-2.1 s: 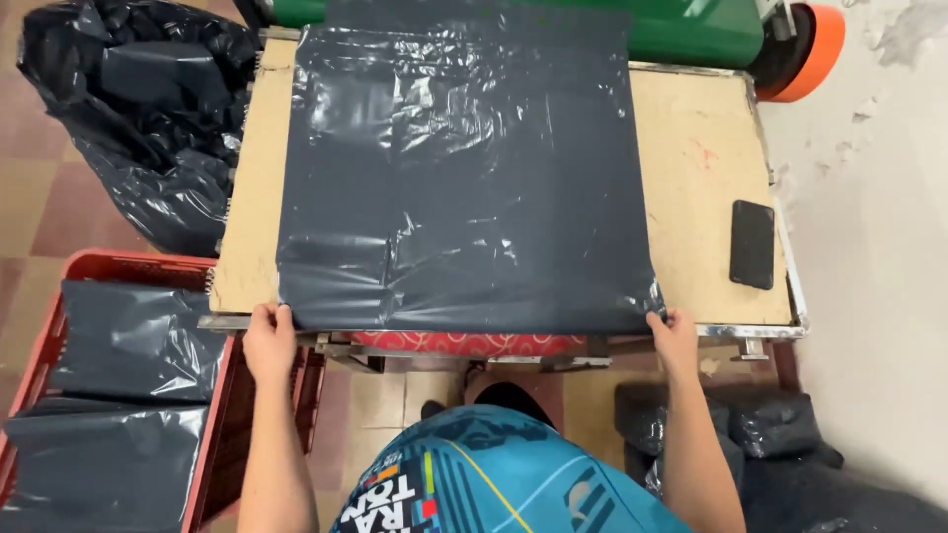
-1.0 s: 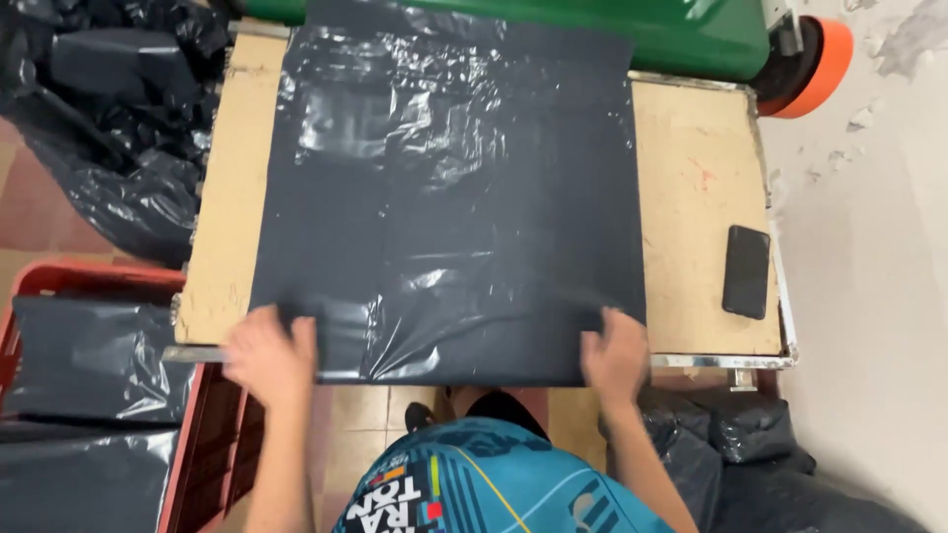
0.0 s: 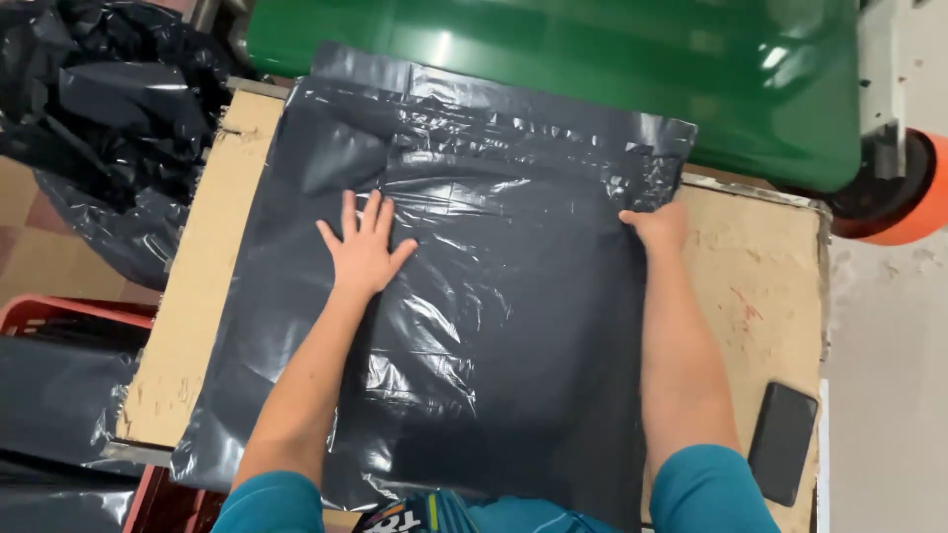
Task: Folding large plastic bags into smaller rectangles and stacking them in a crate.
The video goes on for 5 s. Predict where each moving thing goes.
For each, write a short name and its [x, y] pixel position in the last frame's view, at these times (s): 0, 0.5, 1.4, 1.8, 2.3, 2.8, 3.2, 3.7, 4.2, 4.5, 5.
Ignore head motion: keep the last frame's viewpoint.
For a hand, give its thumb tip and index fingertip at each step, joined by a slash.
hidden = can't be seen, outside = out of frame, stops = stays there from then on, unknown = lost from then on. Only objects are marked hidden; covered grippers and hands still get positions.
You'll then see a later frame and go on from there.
dark grey plastic bags: [444, 289] [450, 288] [424, 352] [431, 354] [440, 312] [435, 362] [433, 371] [447, 365] [448, 365] [445, 403] [531, 411]
left hand: [414, 245]/[391, 205] [411, 229]/[395, 198] [231, 251]/[233, 224] [331, 232]/[339, 200] [268, 173]/[261, 167] [244, 417]/[253, 400] [433, 410]/[427, 361] [453, 354]/[452, 307] [320, 425]/[328, 381] [347, 504]/[331, 490] [415, 381]/[421, 389]
right hand: [619, 211]/[664, 203] [628, 192]/[667, 181] [649, 346]/[631, 328] [599, 285]/[610, 252] [672, 222]/[671, 221] [627, 448]/[622, 439] [428, 408]/[448, 362] [464, 338]/[482, 301] [466, 410]/[486, 366] [362, 500]/[374, 462] [508, 509]/[502, 487]

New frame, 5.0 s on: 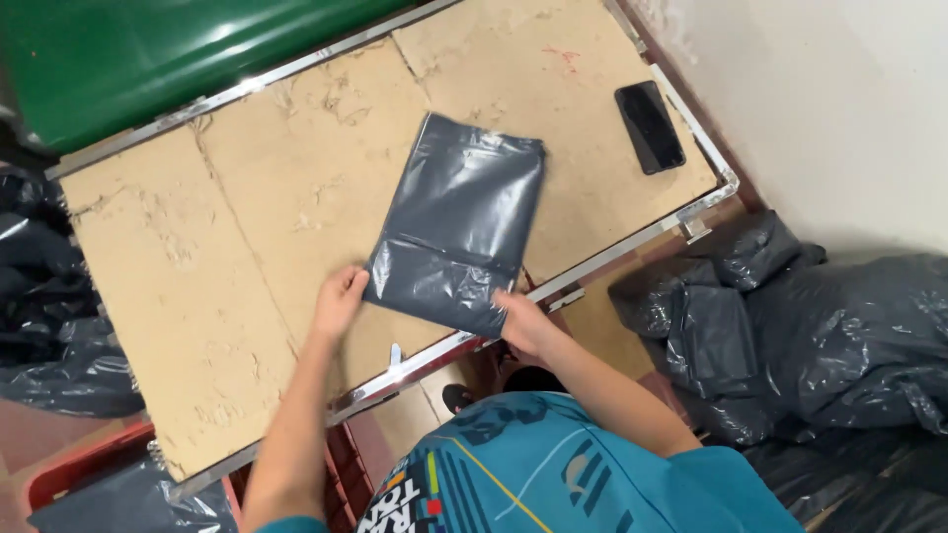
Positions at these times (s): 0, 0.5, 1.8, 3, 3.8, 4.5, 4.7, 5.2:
dark grey plastic bags: [456, 225] [457, 229] outside [115, 532] [129, 520] stops
left hand: [358, 267]/[371, 275] [369, 268]/[366, 283] outside [44, 517]/outside outside [325, 363]/[303, 350] [319, 259]/[309, 255] [201, 97]/[234, 103]
right hand: [484, 297]/[474, 290] [497, 285]/[497, 295] outside/[51, 516] [160, 531]/[110, 529] outside/[56, 531] [454, 212]/[454, 181] [478, 220]/[480, 193] [497, 228]/[496, 207]

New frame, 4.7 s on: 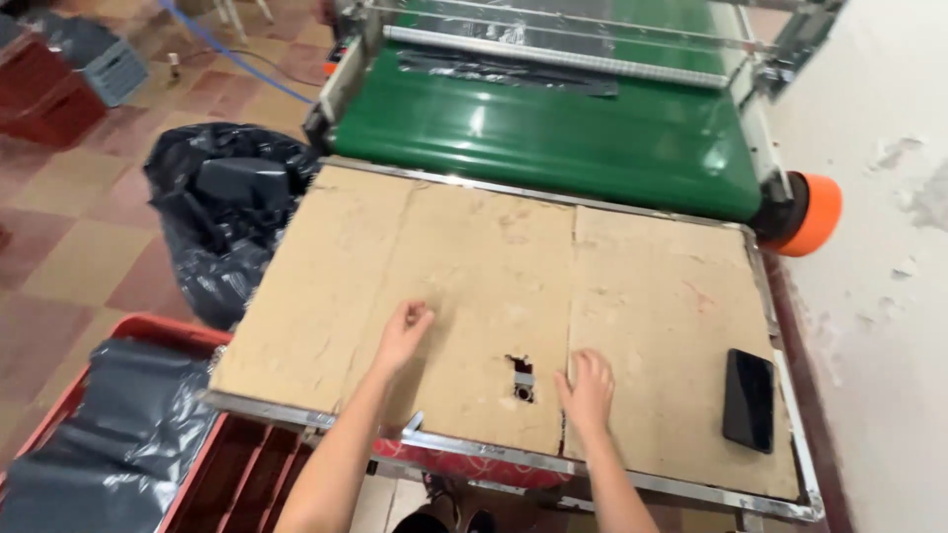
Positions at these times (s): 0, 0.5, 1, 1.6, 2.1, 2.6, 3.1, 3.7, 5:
dark grey plastic bags: [507, 44] [484, 132] [468, 176] [437, 337] [419, 346] [423, 327] [421, 373] [443, 316] [429, 272]
left hand: [430, 314]/[424, 307] [440, 178]/[452, 191] [428, 177]/[434, 182] outside [475, 447]/[458, 403] [486, 451]/[485, 443] outside [232, 397]/[254, 398] unknown
right hand: [558, 369]/[574, 351] [569, 387]/[579, 370] [612, 287]/[593, 287] [601, 444]/[606, 426] [523, 433]/[571, 428] [474, 476]/[533, 442] outside/[581, 520] [565, 461]/[589, 457] [674, 267]/[660, 259]

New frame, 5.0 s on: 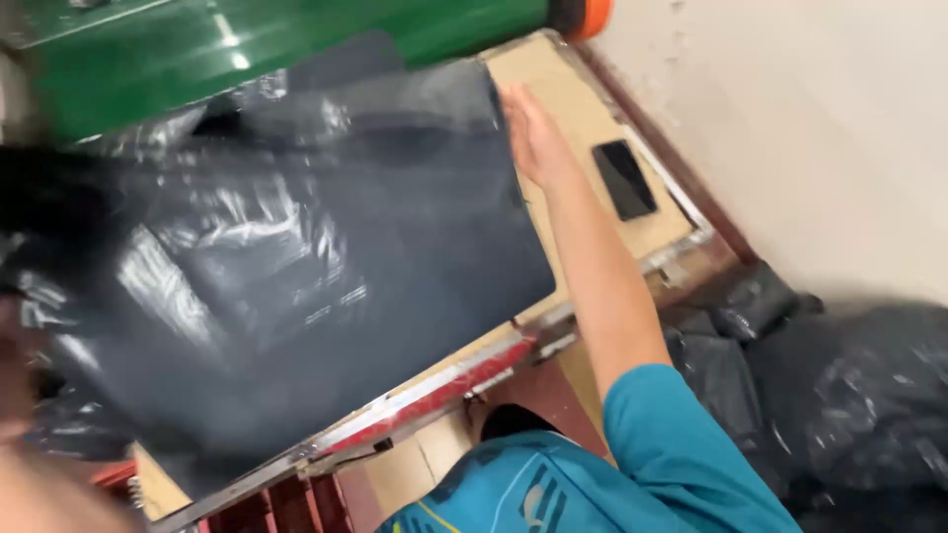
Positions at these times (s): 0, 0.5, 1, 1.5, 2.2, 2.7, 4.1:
dark grey plastic bags: [289, 266] [304, 247] [353, 297] [353, 286] [330, 283] [361, 298] [357, 309]
right hand: [500, 113]/[485, 113] [502, 254]/[507, 259] [533, 319]/[550, 305] [421, 308]/[417, 273] [402, 137]/[415, 127] [443, 143]/[448, 137] [428, 127]/[425, 123]

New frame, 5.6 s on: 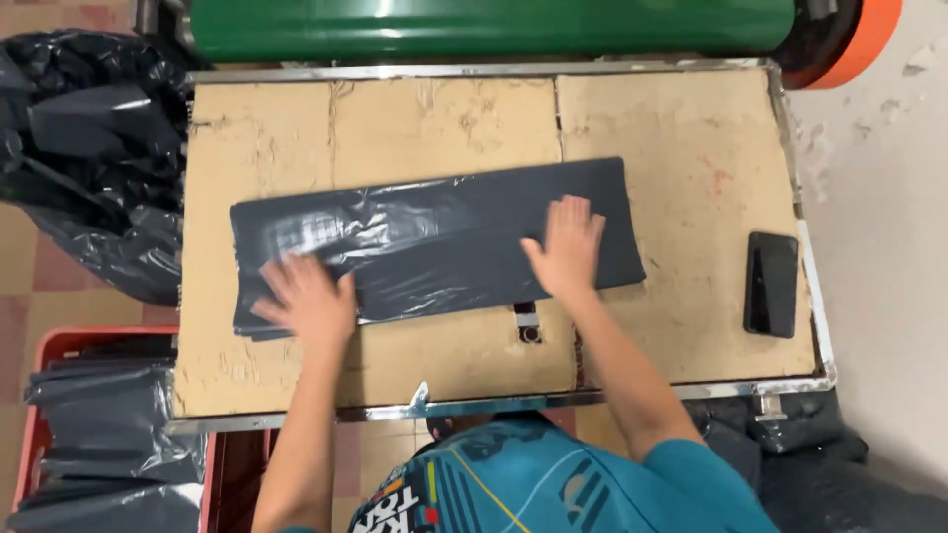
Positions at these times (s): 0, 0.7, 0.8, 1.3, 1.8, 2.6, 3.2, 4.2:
dark grey plastic bags: [437, 247] [432, 249] [432, 253] [422, 302] [497, 283] [523, 273] [521, 275] [302, 351]
left hand: [352, 277]/[316, 255] [337, 301]/[306, 262] [339, 334]/[317, 293] [378, 402]/[369, 391] [408, 267]/[415, 290] [426, 269]/[415, 277] [442, 266]/[426, 264] [210, 424]/[180, 408]
right hand: [518, 241]/[546, 202] [544, 197]/[574, 170] [481, 253]/[495, 226] [405, 387]/[399, 352] [533, 341]/[516, 334] [533, 344]/[531, 344] [541, 315]/[555, 314] [382, 287]/[389, 280]

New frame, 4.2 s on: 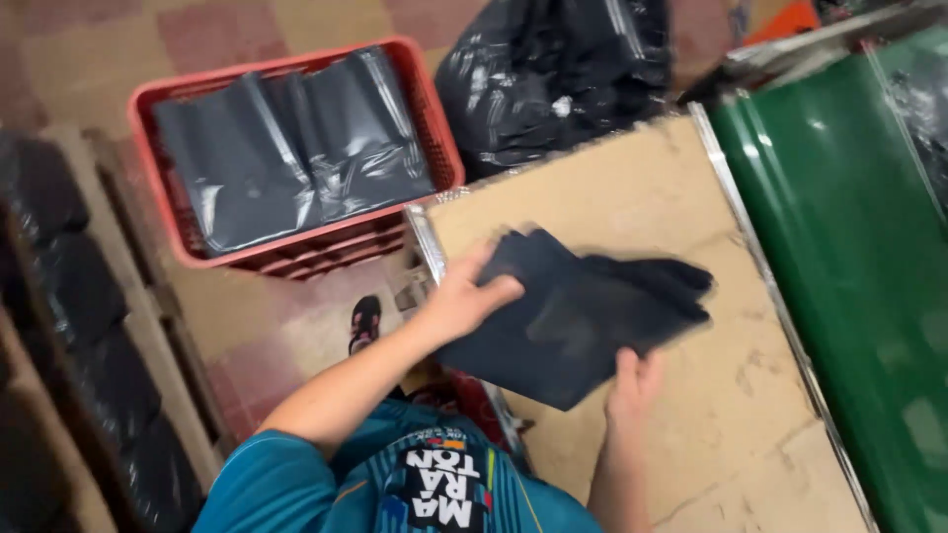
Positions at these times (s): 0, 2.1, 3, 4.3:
dark grey plastic bags: [570, 315] [422, 164] [422, 164] hidden
left hand: [518, 283]/[511, 244] [439, 292]/[443, 275] [580, 341]/[578, 336] [617, 307]/[601, 306]
right hand: [626, 350]/[629, 351] [578, 405]/[576, 390] [670, 497]/[701, 520] [673, 461]/[718, 483]

